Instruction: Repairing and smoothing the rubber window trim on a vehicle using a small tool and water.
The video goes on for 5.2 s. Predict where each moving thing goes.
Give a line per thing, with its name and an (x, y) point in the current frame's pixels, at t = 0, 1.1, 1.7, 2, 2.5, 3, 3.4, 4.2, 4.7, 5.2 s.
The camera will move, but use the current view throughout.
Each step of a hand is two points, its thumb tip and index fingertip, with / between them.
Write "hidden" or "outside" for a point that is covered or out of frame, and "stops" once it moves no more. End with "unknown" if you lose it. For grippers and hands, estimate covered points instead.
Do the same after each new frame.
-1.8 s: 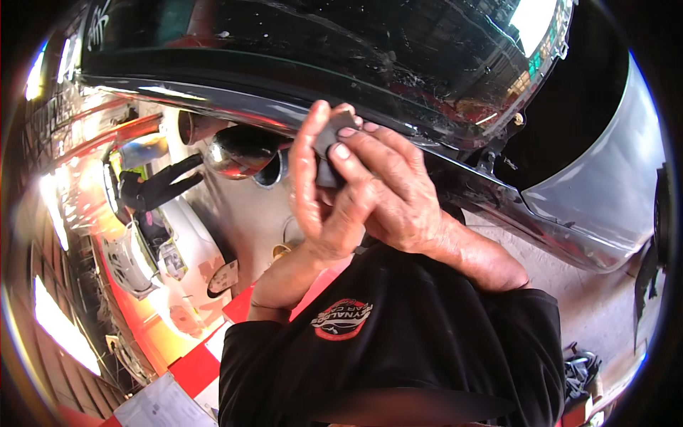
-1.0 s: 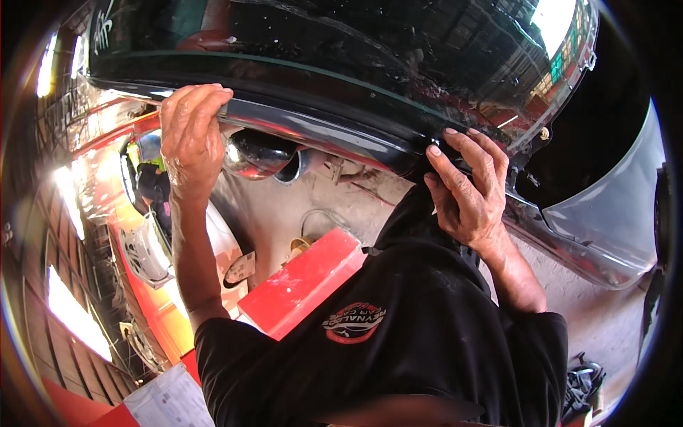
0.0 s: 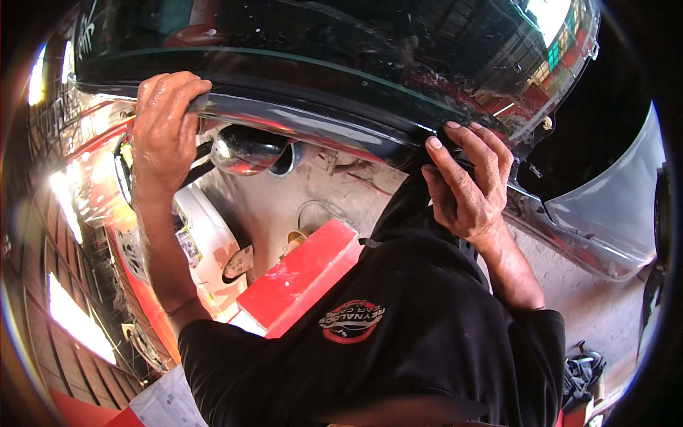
small dark gray sandpaper pad: (198, 102) (232, 109) (302, 122) (345, 133) (412, 156) (375, 146) (403, 156) hidden hidden (348, 131)
left hand: (186, 108)/(202, 83) (218, 110)/(246, 84) (343, 140)/(371, 122) (341, 138)/(361, 119) (379, 156)/(407, 138) (355, 151)/(388, 128) (367, 157)/(399, 133) (336, 143)/(374, 122) (348, 148)/(383, 124) (337, 143)/(366, 117)
right hand: (432, 168)/(432, 140) (427, 165)/(431, 136) (425, 159)/(433, 131) (433, 158)/(446, 129) (501, 148)/(519, 128) (499, 143)/(519, 121) (503, 142)/(516, 120) (511, 143)/(525, 121) stops

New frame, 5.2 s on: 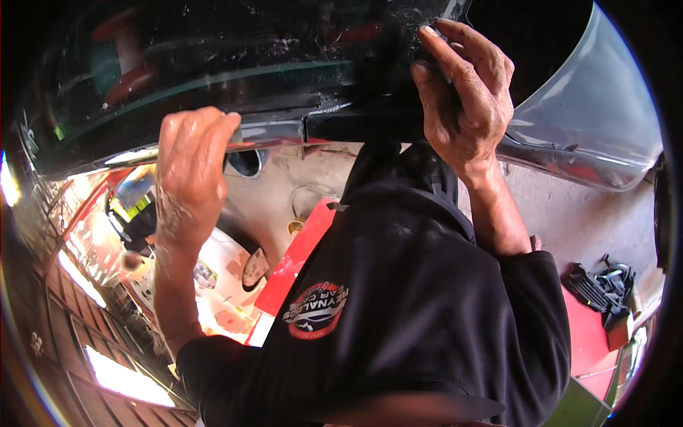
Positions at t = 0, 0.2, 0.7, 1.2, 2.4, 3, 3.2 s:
small dark gray sandpaper pad: (235, 136) (303, 135) (300, 135) (297, 134) hidden hidden (361, 185)
left hand: (233, 149)/(243, 116) (274, 153)/(290, 118) (228, 150)/(241, 121) (253, 146)/(281, 115) (272, 156)/(290, 124) (291, 181)/(281, 155) (373, 205)/(344, 145)
right hand: (418, 62)/(416, 31) (415, 62)/(411, 31) (415, 64)/(415, 33) (418, 62)/(418, 33) (422, 67)/(426, 34) (332, 231)/(308, 155) (348, 279)/(339, 126)

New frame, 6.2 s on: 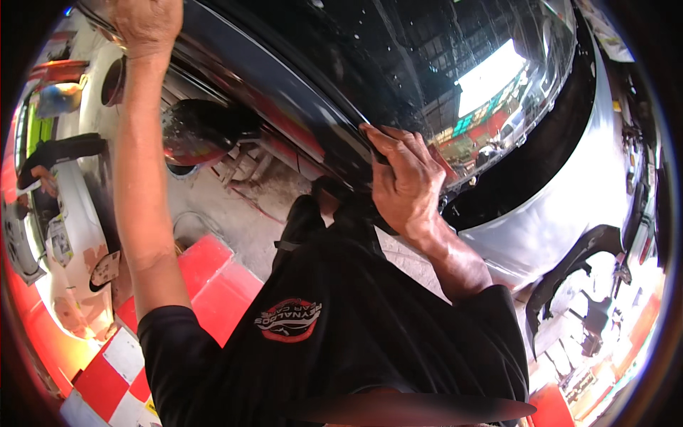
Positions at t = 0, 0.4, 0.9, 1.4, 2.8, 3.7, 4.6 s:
small dark gray sandpaper pad: (380, 152) (421, 154) hidden hidden outside (201, 16) (255, 58)
right hand: (384, 160)/(370, 129) (396, 135)/(389, 112) unknown

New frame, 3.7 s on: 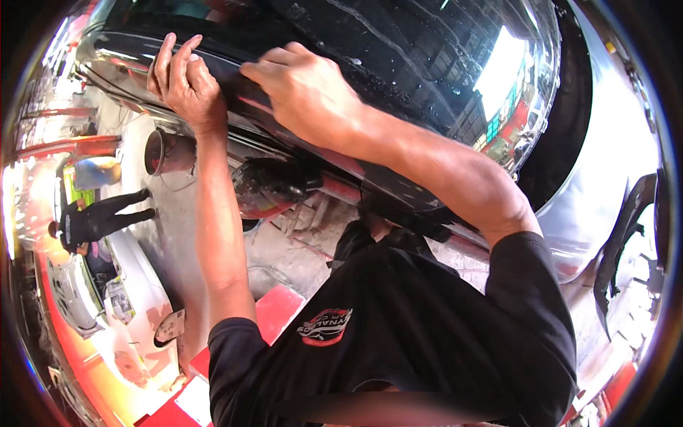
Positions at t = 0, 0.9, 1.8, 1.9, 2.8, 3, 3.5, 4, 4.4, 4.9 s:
small dark gray sandpaper pad: (250, 85) (309, 115) (282, 100) (292, 105) (385, 160) hidden hidden hidden hidden hidden
left hand: (189, 56)/(195, 37) (184, 62)/(192, 41) (181, 62)/(188, 40) (180, 64)/(186, 41) (178, 64)/(187, 43) (180, 64)/(187, 44) (174, 67)/(184, 50) (174, 63)/(181, 46) (172, 62)/(181, 46) (177, 61)/(184, 43)
right hand: (275, 100)/(264, 84) (322, 116)/(290, 91) (314, 117)/(287, 91) (328, 128)/(304, 101) (387, 169)/(370, 136) (327, 134)/(305, 103) (391, 168)/(371, 143) (406, 178)/(394, 151) (417, 188)/(406, 159) (355, 152)/(338, 122)

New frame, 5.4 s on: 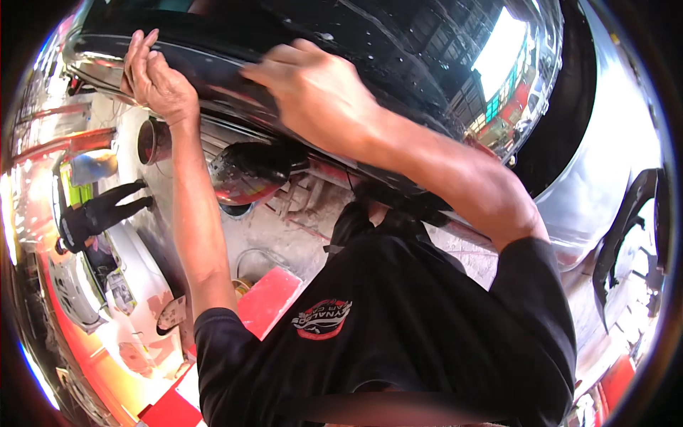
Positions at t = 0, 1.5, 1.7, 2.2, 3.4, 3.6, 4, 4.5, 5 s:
small dark gray sandpaper pad: (254, 86) hidden (433, 165) (498, 204) (405, 155) (376, 143) (390, 152) (417, 163) (413, 167)
left hand: (153, 54)/(158, 30) (161, 41)/(168, 24) (204, 58)/(224, 41) (423, 184)/(437, 170) (250, 80)/(259, 58) (246, 83)/(258, 60) (249, 87)/(257, 62) (242, 82)/(248, 60) (250, 81)/(257, 58)
right hand: (274, 95)/(257, 77) (299, 84)/(269, 68) (443, 175)/(423, 155) (488, 200)/(491, 183) (408, 193)/(406, 155) (397, 186)/(389, 150) (399, 193)/(395, 153) (424, 201)/(422, 165) (422, 181)/(413, 150)

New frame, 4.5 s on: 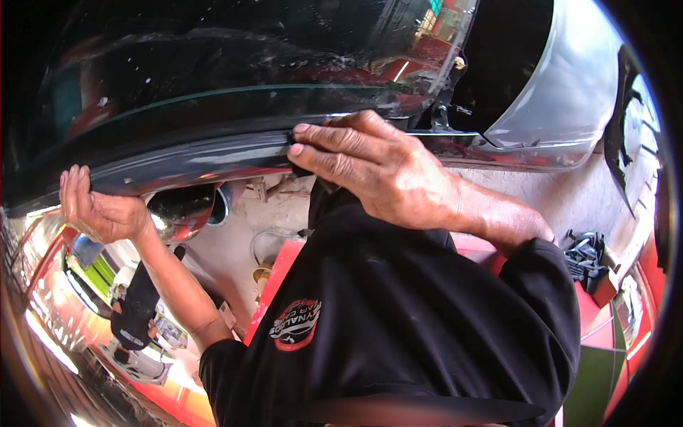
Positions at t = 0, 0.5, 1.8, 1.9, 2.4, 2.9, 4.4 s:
small dark gray sandpaper pad: (296, 143) (289, 154) hidden hidden (56, 185) (61, 183) hidden
left hand: (87, 198)/(83, 168) (88, 197)/(86, 162) (82, 208)/(63, 220) (83, 206)/(62, 220) (86, 194)/(64, 209) (83, 202)/(69, 208) (27, 220)/(21, 206)
right hand: (331, 181)/(298, 146) (315, 161)/(273, 136) (107, 184)/(79, 183) (101, 181)/(79, 179) (65, 175)/(54, 177) (57, 172)/(49, 179) (61, 171)/(53, 177)

